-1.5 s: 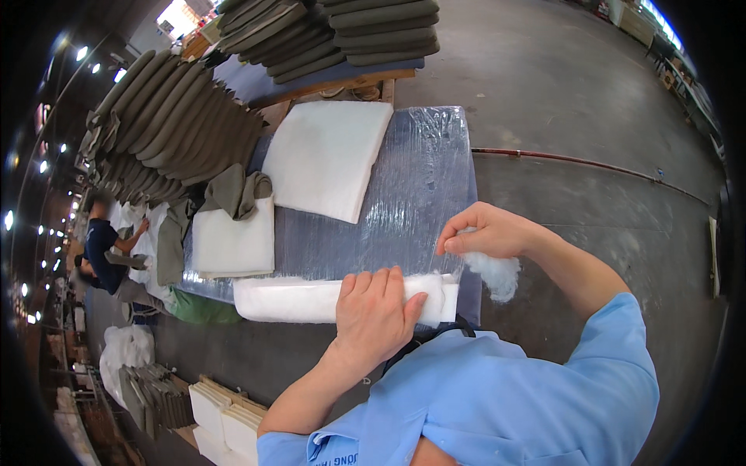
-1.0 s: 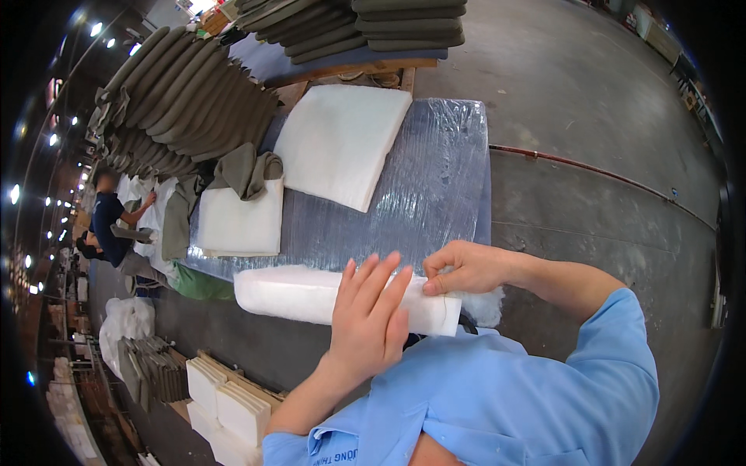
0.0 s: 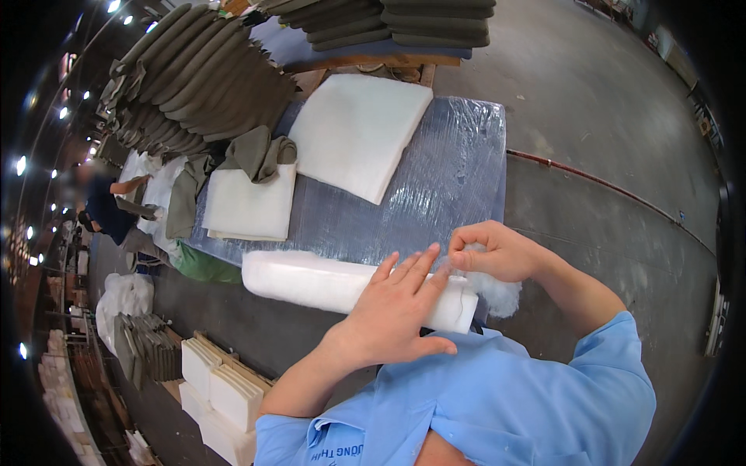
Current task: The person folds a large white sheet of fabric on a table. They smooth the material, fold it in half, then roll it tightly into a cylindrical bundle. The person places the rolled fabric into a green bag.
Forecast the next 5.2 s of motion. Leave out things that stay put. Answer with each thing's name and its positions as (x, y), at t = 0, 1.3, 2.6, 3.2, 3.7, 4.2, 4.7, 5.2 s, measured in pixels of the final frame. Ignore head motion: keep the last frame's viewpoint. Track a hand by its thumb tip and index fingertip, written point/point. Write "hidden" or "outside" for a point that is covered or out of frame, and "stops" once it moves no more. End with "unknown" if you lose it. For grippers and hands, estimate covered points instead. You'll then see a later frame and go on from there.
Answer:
white batting-wrapped foam cushion: (359, 289) (352, 288) (369, 250) (365, 247) (365, 272) (380, 297) (391, 284) (379, 302)
tuft of white batting scraps: (498, 292) (481, 281) (503, 255) (483, 318) (471, 322) (473, 326) (474, 329) (478, 331)
left hand: (450, 338)/(444, 262) (429, 300)/(378, 233) (443, 287)/(456, 229) (474, 288)/(457, 238) (265, 237)/(269, 225) (338, 260)/(340, 258) (248, 254)/(262, 249) (318, 264)/(331, 264)
right hand: (452, 262)/(454, 268) (405, 282)/(411, 279) (479, 219)/(471, 219) (453, 294)/(461, 254) (462, 290)/(455, 273) (453, 309)/(458, 288) (464, 316)/(467, 293) (454, 316)/(461, 291)

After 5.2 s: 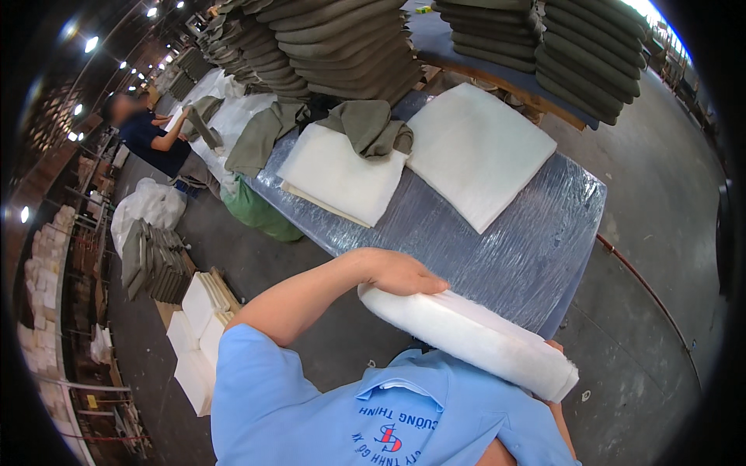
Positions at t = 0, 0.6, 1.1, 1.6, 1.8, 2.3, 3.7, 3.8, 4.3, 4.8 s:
white batting-wrapped foam cushion: (470, 338) (480, 325) (480, 330) (480, 334) (482, 334) (484, 335) (483, 311) (483, 311) (490, 292) (499, 270)
tuft of white batting scraps: (530, 388) (537, 393) (531, 297) (479, 300) (482, 304) (471, 288) hidden hidden hidden hidden
left hand: (441, 284)/(440, 284) (408, 291)/(405, 249) (418, 286)/(409, 269) (426, 296)/(404, 276) (430, 297)/(404, 277) (428, 299)/(410, 270) (457, 267)/(454, 271) (460, 268)/(456, 270) (368, 167)/(388, 169) (430, 189)/(444, 204)
right hand: (518, 369)/(534, 350) (535, 363)/(543, 343) (495, 269)/(494, 264) (410, 279)/(421, 279) (414, 277)/(423, 283) (428, 259)/(428, 254) (563, 337)/(565, 323) (543, 347)/(546, 333) (535, 341)/(538, 325) (522, 342)/(535, 324)

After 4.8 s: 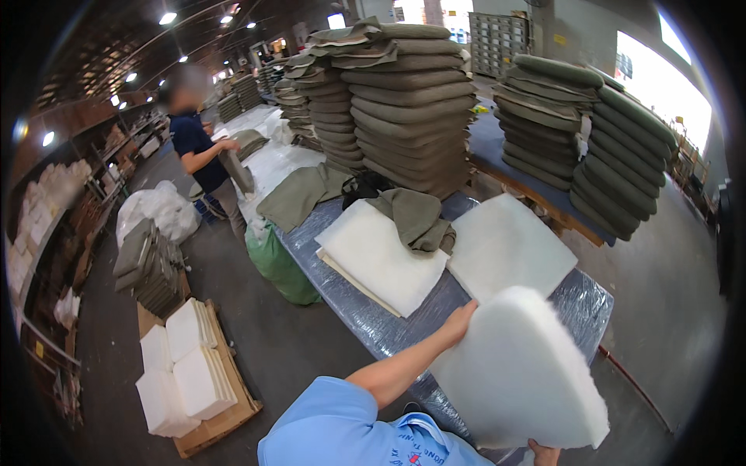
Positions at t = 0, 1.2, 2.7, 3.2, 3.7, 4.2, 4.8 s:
white batting-wrapped foam cushion: (519, 373) (505, 391) stops
tuft of white batting scraps: hidden outside (252, 255) hidden hidden hidden hidden
left hand: (475, 296)/(481, 310) (347, 432)/(352, 426) (210, 336)/(214, 339) (242, 362)/(249, 376) (234, 346)/(238, 355) (240, 336)/(244, 339) (269, 327)/(271, 330)
right hand: (530, 435)/(542, 420) (437, 446)/(434, 447) (254, 259)/(254, 245) (287, 262)/(290, 263) (273, 247)/(275, 246) (290, 291)/(294, 296) (378, 277)/(389, 274)

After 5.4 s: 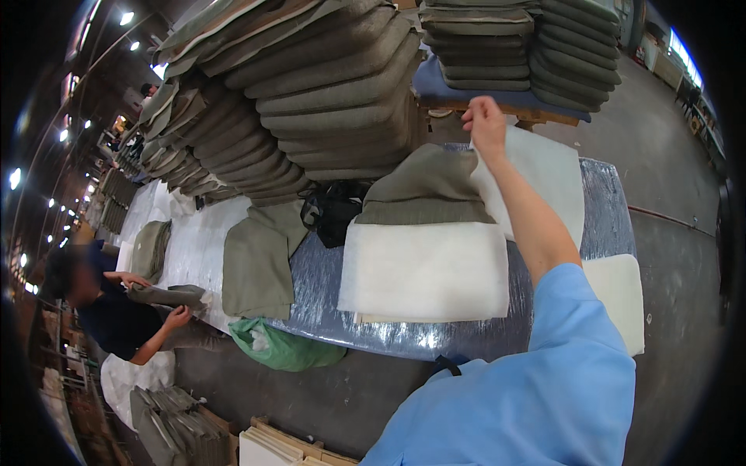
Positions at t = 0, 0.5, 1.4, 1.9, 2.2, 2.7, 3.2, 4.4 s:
olive green cushion cover: (256, 268) (256, 268) (254, 277) (242, 273) (187, 270) (339, 438) (394, 450) outside
left hand: (375, 418)/(374, 416) (371, 445)/(369, 441) (291, 304)/(296, 304) (221, 262)/(225, 263) (160, 299)/(162, 293) (345, 407)/(353, 419) outside outside
right hand: (469, 97)/(464, 103) (442, 209)/(443, 213) (426, 322)/(428, 322) (450, 362)/(453, 363) (430, 325)/(431, 325) (375, 421)/(343, 388) (398, 456)/(381, 454) outside

